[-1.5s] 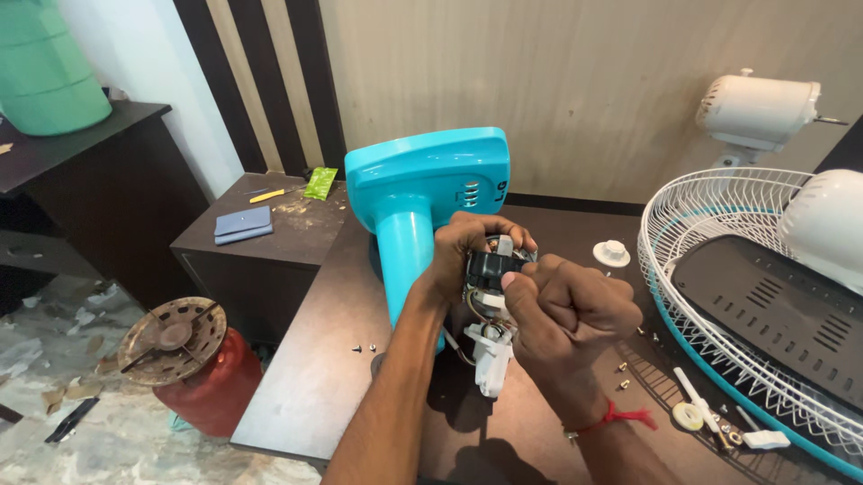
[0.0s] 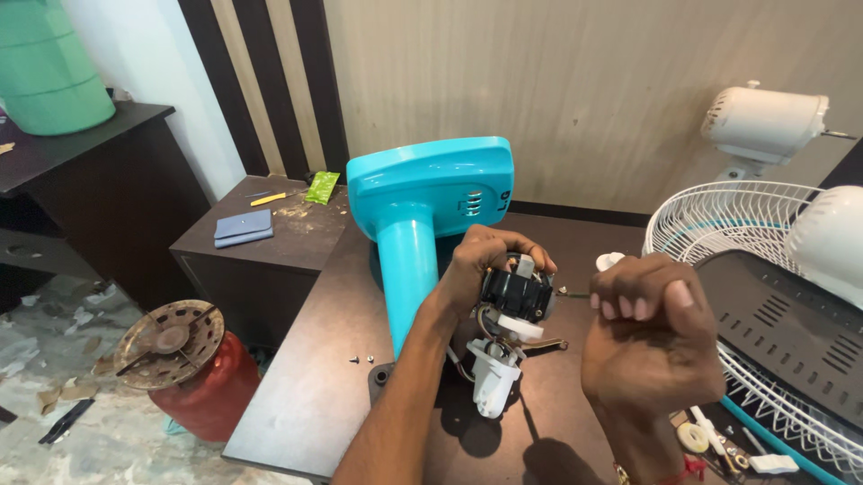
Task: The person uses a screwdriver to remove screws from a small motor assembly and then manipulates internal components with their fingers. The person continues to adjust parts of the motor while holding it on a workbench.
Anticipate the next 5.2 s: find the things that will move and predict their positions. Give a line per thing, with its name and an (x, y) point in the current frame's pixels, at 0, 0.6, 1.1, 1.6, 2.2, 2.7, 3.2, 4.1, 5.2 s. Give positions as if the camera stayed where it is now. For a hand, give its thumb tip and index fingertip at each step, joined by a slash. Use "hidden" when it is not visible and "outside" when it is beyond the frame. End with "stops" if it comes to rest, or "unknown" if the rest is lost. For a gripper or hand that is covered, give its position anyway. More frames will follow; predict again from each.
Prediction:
small fan motor assembly with white bracket: (512, 304) (514, 303) (514, 304) (507, 303) (503, 305) (499, 298) (501, 298) (513, 299) (569, 322)
green-handled screwdriver: (583, 296) (589, 305) (559, 314) hidden hidden hidden hidden (650, 279) hidden
left hand: (502, 259)/(539, 268) (502, 257)/(539, 267) (502, 258)/(539, 268) (508, 266)/(543, 271) (505, 264)/(539, 273) (489, 255)/(527, 258) (493, 257)/(529, 262) (491, 257)/(533, 260) (559, 286)/(575, 287)
right hand: (685, 294)/(646, 320) (712, 287)/(682, 320) (638, 310)/(618, 346) (556, 307)/(543, 332) (535, 297)/(547, 348) (520, 326)/(524, 329) (554, 303)/(561, 331) (625, 283)/(622, 262) (578, 371)/(603, 332)

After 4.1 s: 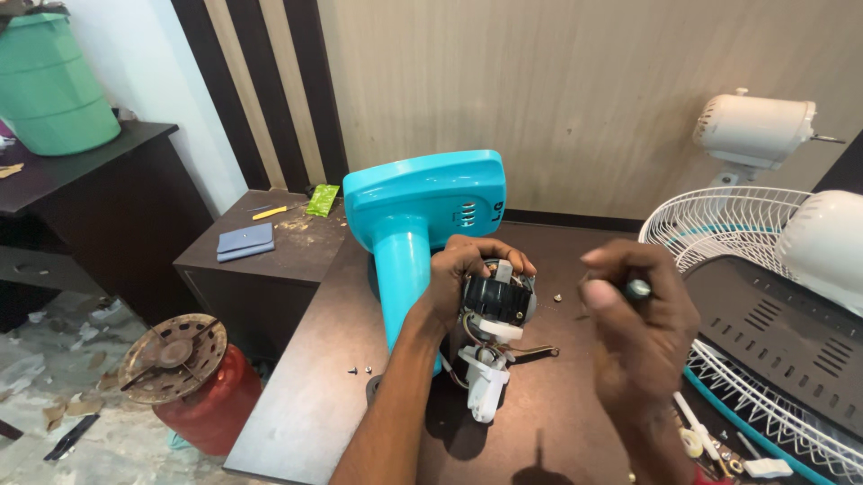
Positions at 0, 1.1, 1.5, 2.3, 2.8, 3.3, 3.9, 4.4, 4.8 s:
small fan motor assembly with white bracket: (496, 309) (560, 329) (569, 336) (579, 351) (601, 352) stops
green-handled screwdriver: (626, 287) hidden hidden (684, 320) (654, 354) (616, 436) (605, 432) (627, 432) (650, 432)
left hand: (478, 267)/(520, 270) (544, 294)/(561, 295) (552, 304)/(561, 296) (567, 310)/(572, 308) (532, 308)/(538, 287) (491, 419)/(487, 365) (590, 449)/(567, 370) (616, 408)/(647, 413) (633, 470)/(627, 454)
right hand: (602, 291)/(599, 271) (564, 377)/(588, 338) (571, 384)/(594, 344) (664, 318)/(648, 297) (652, 367)/(672, 351) (641, 456)/(646, 439) (619, 425)/(620, 370) outside/(622, 362) (624, 426)/(542, 404)

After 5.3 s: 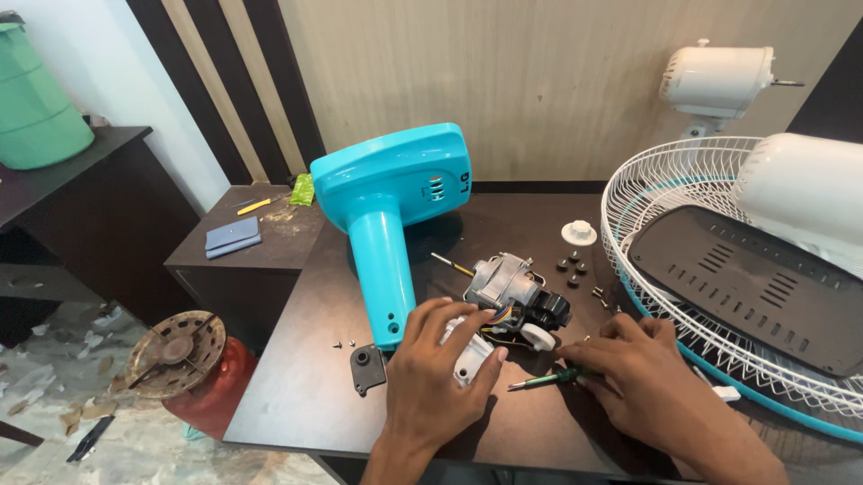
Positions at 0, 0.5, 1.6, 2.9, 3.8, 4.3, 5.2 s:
green-handled screwdriver: (557, 377) hidden (637, 350) (637, 290) (631, 285) (635, 300) (560, 272)
small metal screw: (589, 357) (589, 357) (599, 359) (556, 300) (564, 299) (560, 310) hidden
left hand: (499, 353)/(488, 313) (511, 370)/(489, 304) (521, 347)/(513, 275) (547, 305)/(545, 282) (562, 307)/(546, 293) (516, 297)/(508, 268) (514, 295)/(504, 268)
right hand: (581, 388)/(559, 357) (661, 353)/(631, 329) (597, 379)/(612, 358) (580, 303)/(618, 295) (585, 304)/(622, 295) (578, 311)/(610, 311) (555, 324)/(543, 291)

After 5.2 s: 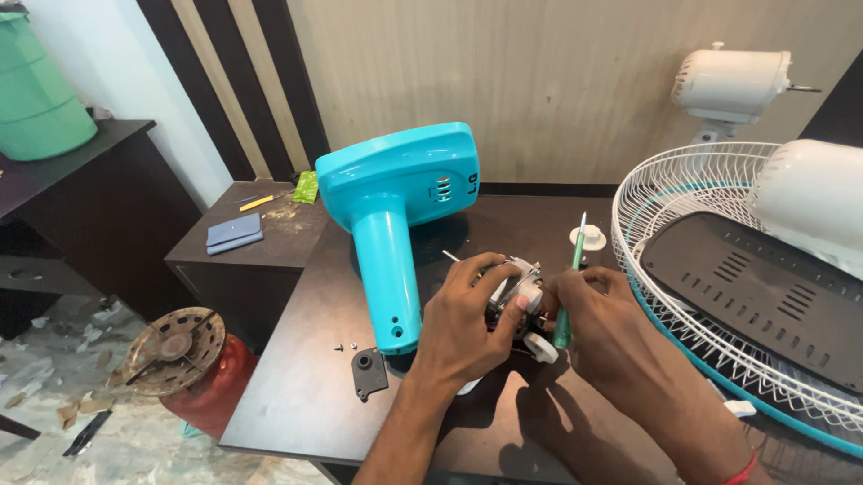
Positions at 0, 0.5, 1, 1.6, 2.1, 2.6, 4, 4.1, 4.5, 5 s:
green-handled screwdriver: (572, 278) (555, 265) (602, 275) (609, 341) (625, 350) (604, 365) (613, 359) (617, 358) stops
left hand: (523, 300)/(513, 272) (524, 303)/(512, 271) (526, 320)/(509, 280) (540, 327)/(527, 274) (535, 328)/(533, 279) (536, 326)/(536, 279) (514, 306)/(512, 286) (500, 302)/(501, 289) (521, 322)/(520, 302) (540, 349)/(547, 288)
right hand: (565, 331)/(554, 297) (559, 319)/(540, 280) (548, 317)/(588, 285) (633, 337)/(633, 312) (620, 355)/(641, 307) (597, 374)/(605, 360) (612, 370)/(619, 349) (613, 367)/(623, 344) (608, 365)/(619, 346) (612, 368)/(622, 352)

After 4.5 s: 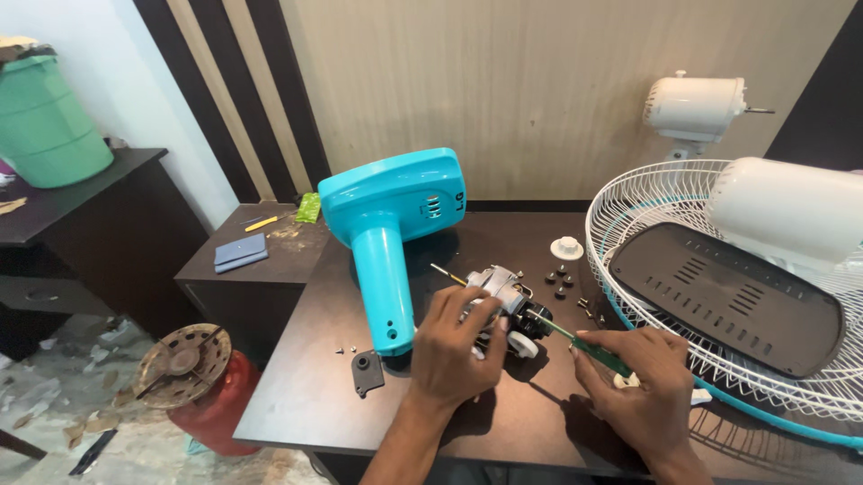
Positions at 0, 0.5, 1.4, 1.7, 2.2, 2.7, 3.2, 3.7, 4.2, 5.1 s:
left hand: (497, 319)/(495, 301) (515, 344)/(519, 287) (521, 333)/(517, 290) stops

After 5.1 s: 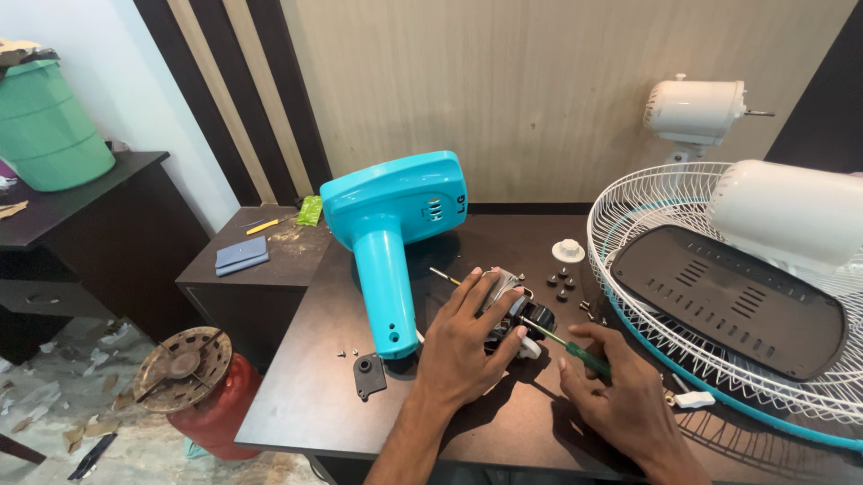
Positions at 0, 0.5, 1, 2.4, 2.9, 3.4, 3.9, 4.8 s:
right hand: (567, 362)/(575, 333) (567, 357)/(571, 339) (569, 357)/(584, 340) (570, 356)/(581, 341) (568, 349)/(581, 343) (568, 357)/(581, 345) (571, 348)/(579, 341) (569, 356)/(575, 352)

